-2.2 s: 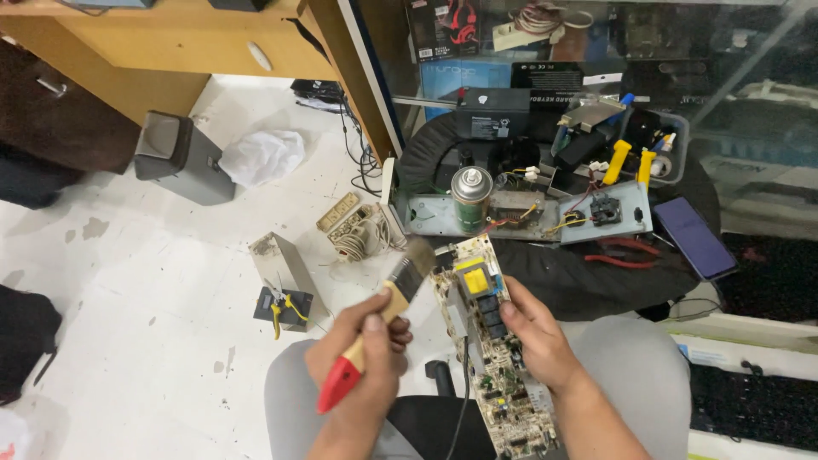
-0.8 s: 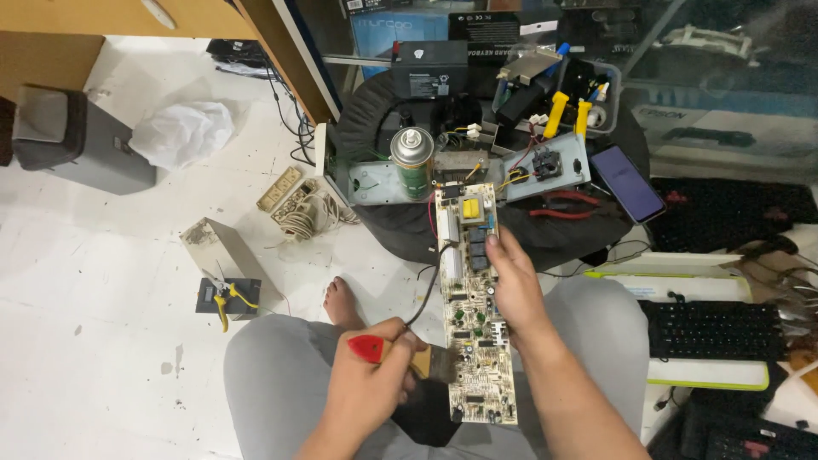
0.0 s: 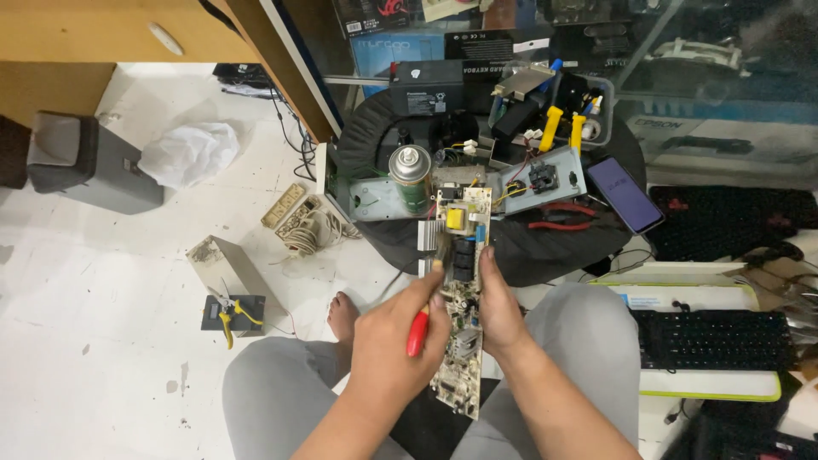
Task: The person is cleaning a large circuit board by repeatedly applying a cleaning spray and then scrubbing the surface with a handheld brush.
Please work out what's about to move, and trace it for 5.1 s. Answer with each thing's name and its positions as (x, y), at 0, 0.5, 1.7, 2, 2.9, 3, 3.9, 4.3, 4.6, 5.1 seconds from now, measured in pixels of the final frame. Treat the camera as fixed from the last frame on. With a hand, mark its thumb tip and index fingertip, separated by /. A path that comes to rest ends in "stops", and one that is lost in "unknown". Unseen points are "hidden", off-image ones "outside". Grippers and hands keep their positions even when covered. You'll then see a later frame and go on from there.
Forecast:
long circuit board: (460, 302) (469, 303) (484, 302) (486, 304) (517, 268) (550, 259) (609, 274) (553, 273) (491, 282) (434, 295)
paintbrush with red-tipped wooden handle: (431, 291) (422, 311) (469, 319) (478, 312) (435, 381) (400, 342) hidden hidden (380, 208) (380, 208)
green aerosol spray can: (412, 179) (412, 179) (412, 179) (412, 179) (412, 179) (412, 179) (420, 177) (383, 201) (392, 375) (401, 343)
left hand: (436, 305)/(438, 273) (429, 317)/(435, 293) (477, 328)/(485, 299) (483, 327)/(493, 301) (440, 409)/(442, 385) (406, 358)/(407, 346) (434, 193)/(382, 150) (360, 205)/(301, 171) (369, 381)/(318, 308) (418, 360)/(417, 295)
right hand: (490, 255)/(457, 240) (497, 264)/(467, 247) (547, 283)/(469, 251) (549, 289)/(483, 248) (600, 246)/(516, 204) (647, 235)/(560, 182) (711, 252)/(630, 214) (647, 246)/(548, 211) (556, 245)/(493, 217) (471, 248)/(422, 234)

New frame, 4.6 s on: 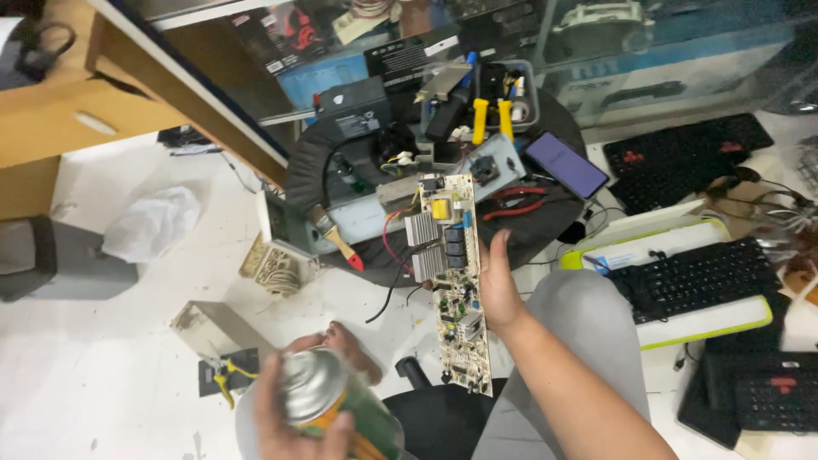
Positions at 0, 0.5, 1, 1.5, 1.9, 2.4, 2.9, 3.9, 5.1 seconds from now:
long circuit board: (455, 284) (405, 309) (404, 311) (437, 307) (443, 306) (483, 267) (525, 262) (472, 279) (461, 300)
paintbrush with red-tipped wooden handle: (335, 238) (335, 238) (335, 238) (335, 238) (335, 238) (335, 238) (332, 289) (327, 382) (456, 337)
green aerosol spray can: (339, 409) (347, 374) (338, 348) (355, 338) (355, 333) (286, 266) (349, 190) (355, 196) (355, 196)
left hand: (344, 414)/(275, 356) (392, 380)/(373, 319) (377, 362)/(358, 294) (383, 357)/(375, 287) (379, 359)/(385, 287) (307, 251)/(215, 202) (368, 202)/(312, 158) (344, 436)/(322, 382) (461, 346)/(466, 342)
right hand: (505, 235)/(444, 221) (428, 257)/(383, 253) (424, 263)/(383, 258) (467, 251)/(414, 249) (474, 248)/(417, 252) (545, 208)/(479, 197) (596, 208)/(518, 195) (541, 228)/(456, 214) (523, 263)/(446, 246)

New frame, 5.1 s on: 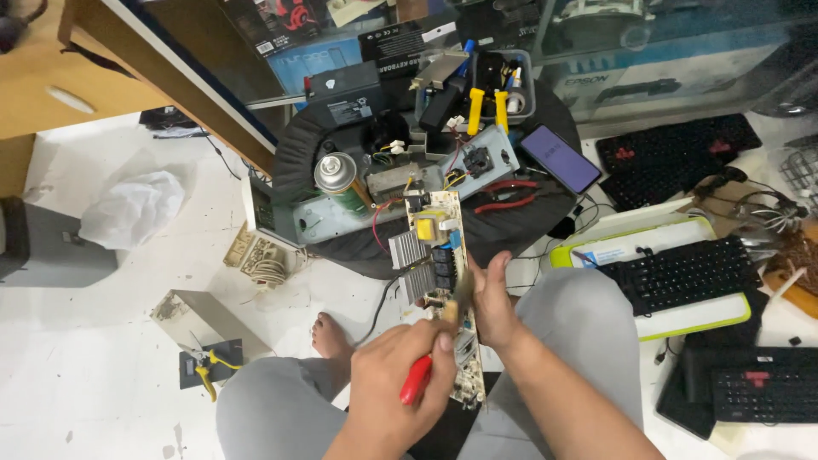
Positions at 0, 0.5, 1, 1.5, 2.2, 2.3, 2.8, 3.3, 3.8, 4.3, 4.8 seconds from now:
long circuit board: (447, 294) (473, 286) (449, 277) (428, 268) (459, 280) (457, 281) (464, 286) (446, 285) (403, 310) (437, 323) (474, 373)
paintbrush with red-tipped wooden handle: (441, 332) (423, 346) (431, 369) (411, 376) (460, 346) (475, 326) (466, 321) (425, 327) (378, 350) (401, 393) outside
left hand: (446, 342)/(451, 338) (428, 367)/(427, 345) (432, 390)/(433, 373) (417, 401)/(417, 381) (469, 368)/(471, 343) (481, 348)/(486, 322) (475, 343)/(480, 320) (437, 345)/(436, 336) (386, 374)/(389, 362) (405, 414)/(409, 408) outside
right hand: (510, 257)/(433, 240) (548, 229)/(447, 221) (513, 208)/(420, 212) (495, 210)/(398, 215) (533, 221)/(432, 220) (535, 232)/(432, 234) (526, 256)/(457, 241) (496, 253)/(438, 245) (441, 264)/(373, 253) (475, 276)/(429, 274) (520, 332)/(484, 303)

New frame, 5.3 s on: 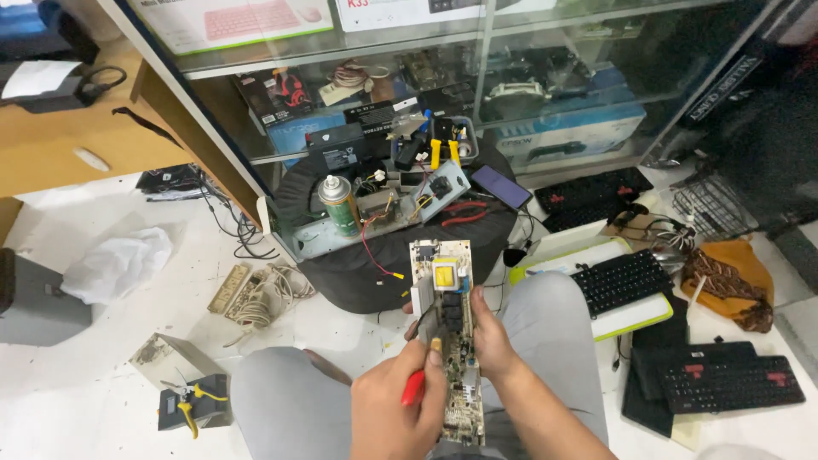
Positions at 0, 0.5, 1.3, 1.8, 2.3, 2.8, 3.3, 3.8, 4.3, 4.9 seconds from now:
long circuit board: (449, 340) (426, 341) (432, 339) (448, 325) (459, 341) (464, 337) (443, 337) (442, 328) (453, 326) (466, 355)
paintbrush with red-tipped wooden handle: (429, 354) (407, 388) (416, 371) (413, 344) (396, 307) (394, 299) (392, 360) (393, 361) (416, 352) (379, 369)
left hand: (434, 365)/(434, 365) (409, 404)/(412, 407) (425, 398)/(418, 354) (419, 364)/(417, 329) (403, 310)/(416, 292) (408, 321)/(408, 284) (401, 372)/(403, 337) (400, 370)/(399, 342) (423, 366)/(429, 336) (379, 396)/(383, 364)
right hand: (479, 286)/(427, 280) (455, 280)/(398, 291) (464, 303)/(416, 287) (483, 315)/(436, 282) (505, 306)/(465, 301) (506, 286)/(447, 285) (482, 284)/(419, 290) (478, 289)/(431, 281) (485, 298)/(444, 267) (500, 290)/(433, 303)

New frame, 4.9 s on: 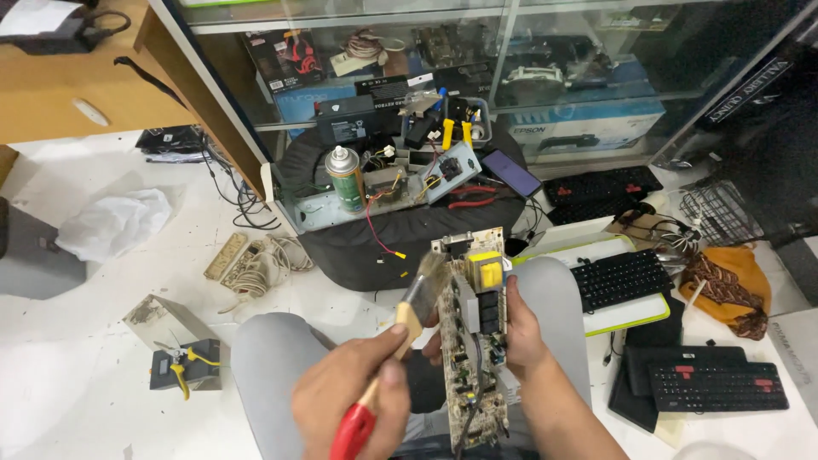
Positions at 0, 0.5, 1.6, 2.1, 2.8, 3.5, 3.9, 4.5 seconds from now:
long circuit board: (474, 337) (459, 329) (434, 295) (449, 278) (463, 295) (449, 259) (465, 243) (438, 251)
paintbrush with red-tipped wooden handle: (396, 342) (398, 339) (374, 307) (410, 339) (401, 368) (415, 361) (434, 369) (423, 377)
left hand: (395, 369)/(401, 338) (402, 349)/(410, 323) (373, 308)/(374, 282) (392, 319)/(401, 330) (426, 373)/(434, 360) (423, 358)/(424, 320) (436, 360)/(430, 313) (444, 353)/(425, 312)
right hand: (514, 276)/(444, 284) (496, 283)/(437, 293) (420, 326)/(437, 264) (437, 312)/(455, 252) (512, 232)/(450, 215) (573, 325)/(462, 229) (480, 262)/(453, 233) (446, 245)/(418, 240)

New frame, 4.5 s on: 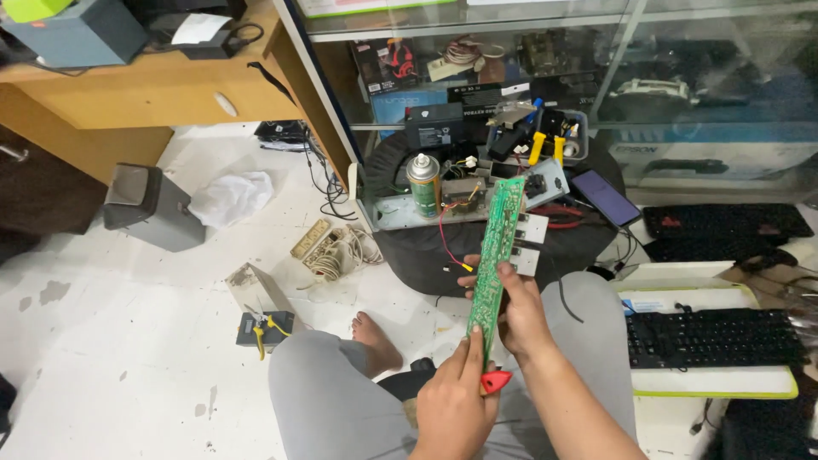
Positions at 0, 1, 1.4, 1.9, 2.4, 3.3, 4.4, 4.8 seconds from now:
long circuit board: (496, 268) (559, 275) (548, 270) (550, 269) (545, 270) (523, 294) (518, 295) (532, 291)
paintbrush with red-tipped wooden handle: (460, 394) (406, 224) (405, 221) stops
green aerosol spray can: (424, 187) (424, 187) (424, 187) (418, 178) (428, 334) (472, 359) (485, 338) (475, 318)
left hand: (488, 373)/(474, 328) (406, 238)/(402, 216) (411, 242)/(395, 221) (432, 187)/(403, 152) (423, 315)/(402, 258) (485, 382)/(495, 328) (494, 367)/(516, 318) (482, 353)/(504, 293)
right hand: (505, 264)/(478, 254) (601, 252)/(531, 248) (585, 246)/(519, 251) (590, 250)/(531, 240) (579, 248)/(534, 228) (556, 269)/(508, 250) (553, 265)/(488, 264) (571, 264)/(513, 254)

